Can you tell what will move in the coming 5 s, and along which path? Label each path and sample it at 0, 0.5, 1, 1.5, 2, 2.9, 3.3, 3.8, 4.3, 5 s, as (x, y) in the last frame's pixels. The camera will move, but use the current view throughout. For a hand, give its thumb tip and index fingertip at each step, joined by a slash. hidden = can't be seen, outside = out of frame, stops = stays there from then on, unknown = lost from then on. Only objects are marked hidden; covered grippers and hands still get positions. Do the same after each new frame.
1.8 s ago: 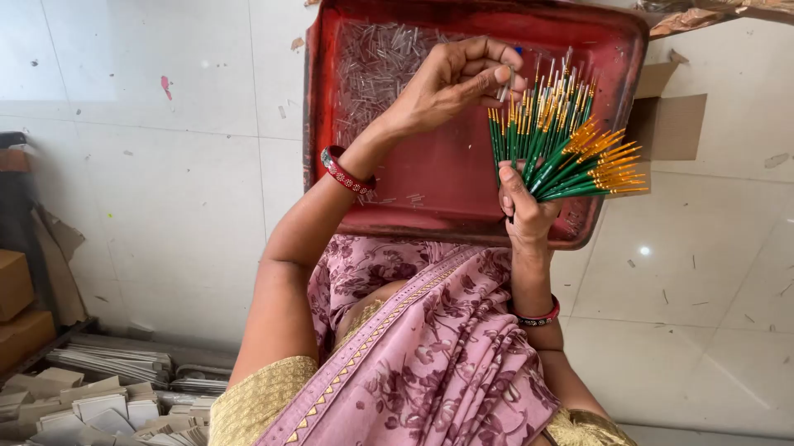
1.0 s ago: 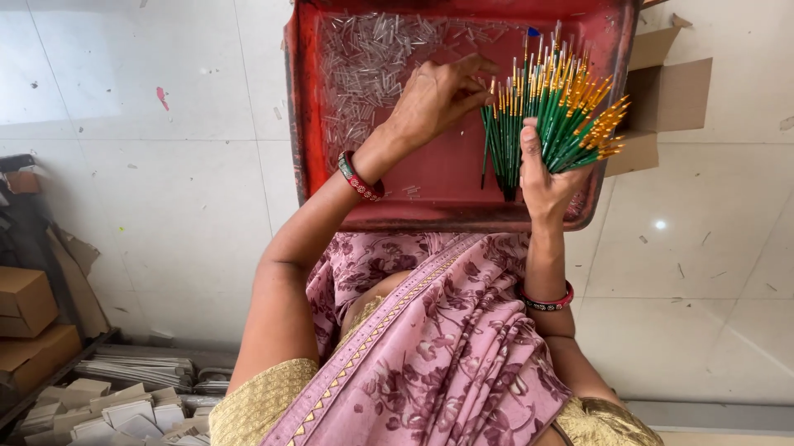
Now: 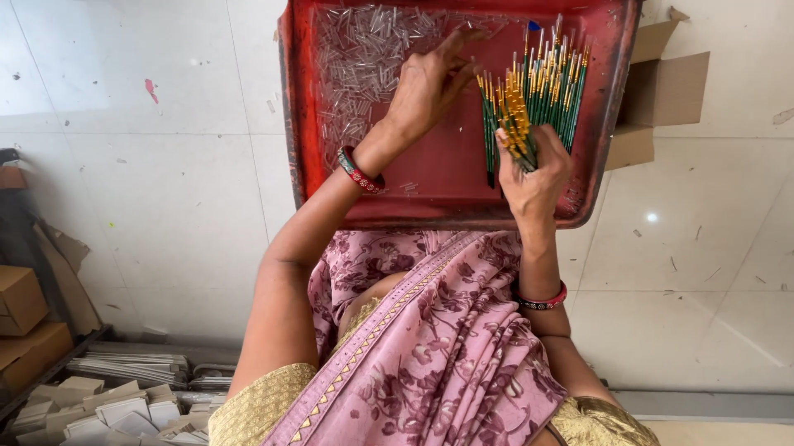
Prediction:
bunch of green paintbrushes: (519, 134) (568, 149) (568, 158) (519, 134) (578, 140) (567, 151) (561, 149) (560, 131) (554, 132) (478, 115)
left hand: (481, 63)/(482, 32) (499, 72)/(512, 49) (492, 60)/(509, 56) (499, 73)/(503, 57) (503, 86)/(511, 72) (485, 66)/(506, 59) (500, 81)/(502, 81) unknown
right hand: (504, 133)/(514, 127) (512, 147)/(516, 143) (506, 157)/(517, 154) (508, 134)/(517, 136) (529, 143)/(531, 139) (508, 155)/(512, 152) (505, 150)/(509, 147) (531, 126)/(542, 119) (517, 140)/(509, 143) (464, 141)/(445, 155)

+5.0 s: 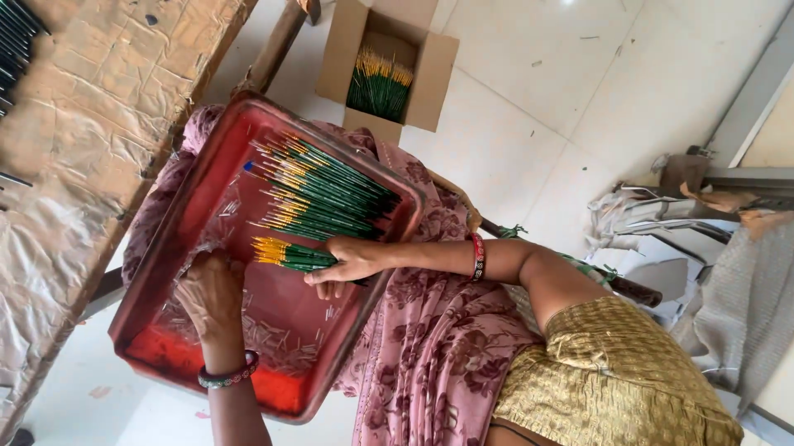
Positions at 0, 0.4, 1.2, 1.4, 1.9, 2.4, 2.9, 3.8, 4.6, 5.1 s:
bunch of green paintbrushes: (301, 258) (315, 255) (310, 232) (325, 225) (336, 226) (315, 225) (333, 225) (313, 230) (323, 218) (317, 222)
green paintbrush: hidden hidden hidden hidden hidden hidden (225, 321) (220, 368) stops
left hand: (234, 264)/(222, 272) (240, 262)/(238, 252) (261, 281)/(255, 265) (240, 264)/(243, 248) (218, 281)/(230, 259) (270, 247)/(256, 237) (227, 261)/(235, 238) (274, 238)/(254, 230) (223, 263)/(234, 240) (251, 253)/(237, 238)
right hand: (310, 282)/(322, 292) (320, 278)/(313, 279) (303, 257)/(304, 265) (314, 259)/(315, 261) (323, 262)/(325, 255) (298, 248)/(299, 234) (314, 257)/(316, 247) (299, 249)/(294, 234) (312, 248)/(319, 247) (304, 241)/(306, 233)

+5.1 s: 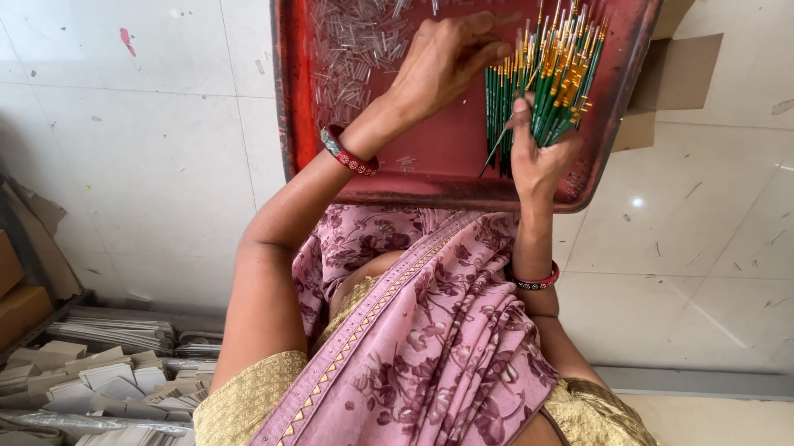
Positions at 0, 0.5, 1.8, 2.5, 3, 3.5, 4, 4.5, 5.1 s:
bunch of green paintbrushes: (557, 109) (574, 113) (541, 106) (538, 75) (520, 74) (526, 89) (525, 84) (529, 83) (579, 84)
left hand: (507, 45)/(518, 13) (498, 50)/(510, 33) (376, 11)/(354, 19) outside outside (406, 26)/(394, 15) (384, 2)/(389, 4) (415, 39)/(426, 30) (479, 53)/(487, 45)
right hand: (524, 103)/(527, 97) (528, 112)/(533, 96) (521, 101)/(527, 87) (507, 83)/(508, 77) (482, 81)/(481, 75) (490, 94)/(485, 88) (493, 94)/(483, 82) (494, 91)/(482, 86) (543, 85)/(526, 80)

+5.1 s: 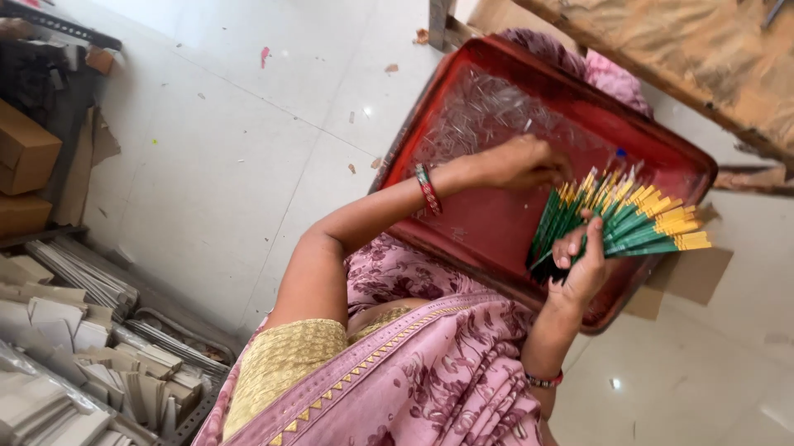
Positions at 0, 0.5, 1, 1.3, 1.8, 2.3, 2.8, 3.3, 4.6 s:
bunch of green paintbrushes: (627, 229) (614, 269) (603, 244) (615, 254) (612, 266) (610, 248) (607, 264) (598, 259) (603, 244)
left hand: (556, 177)/(563, 175) (593, 168)/(607, 174) (561, 182)/(570, 163) (580, 191)/(584, 189) (590, 179)/(603, 186) (559, 186)/(571, 167) (588, 184)/(594, 186) (585, 193)/(582, 194) unknown
right hand: (598, 218)/(585, 211) (567, 247)/(573, 247) (576, 231)/(582, 228) (579, 240)/(580, 237) (567, 247)/(569, 246) (581, 232)/(585, 229) (566, 244)/(567, 241) (558, 242)/(563, 240) (572, 230)/(564, 223)

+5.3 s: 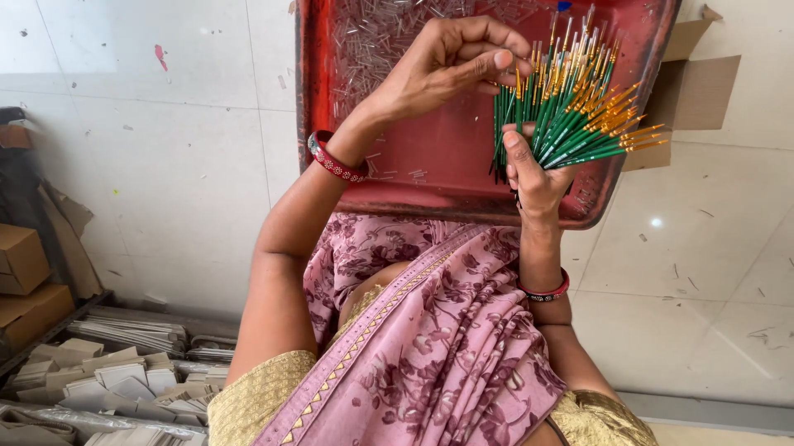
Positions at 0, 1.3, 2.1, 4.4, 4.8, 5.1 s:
bunch of green paintbrushes: (573, 136) (576, 135) (571, 127) (573, 115) (577, 119) (576, 133)
green paintbrush: (519, 124) (481, 132) stops
left hand: (503, 58)/(520, 50) (510, 51)/(531, 45) (510, 60)/(520, 53) (414, 15)/(418, 21) (483, 62)/(489, 45) (507, 49)/(522, 48)
right hand: (513, 133)/(514, 131) (518, 132)/(520, 130) (523, 122)/(515, 120) (549, 114)/(537, 106) (538, 121)/(524, 118) (519, 140)/(527, 139)

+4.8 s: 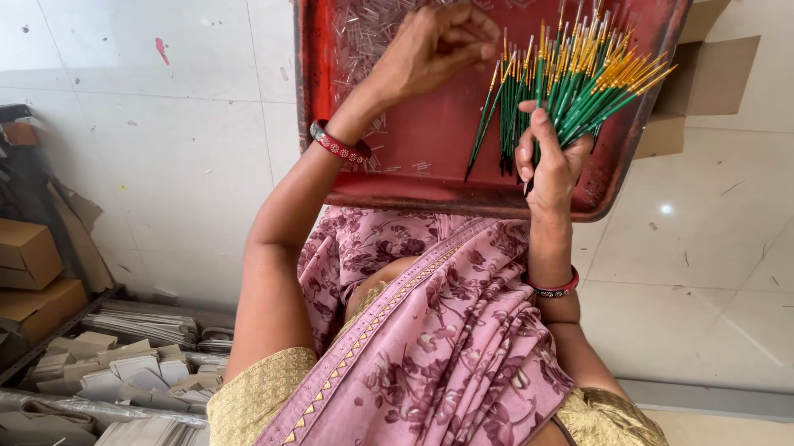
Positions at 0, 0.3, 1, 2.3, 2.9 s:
left hand: (484, 49)/(490, 32) (507, 36)/(524, 33) (516, 63)/(521, 30) (513, 78)/(511, 62) (512, 27)/(535, 29)
right hand: (542, 110)/(528, 107) (523, 131)/(532, 129) (545, 104)/(552, 97) (555, 100)/(542, 86) (529, 128)/(536, 123)

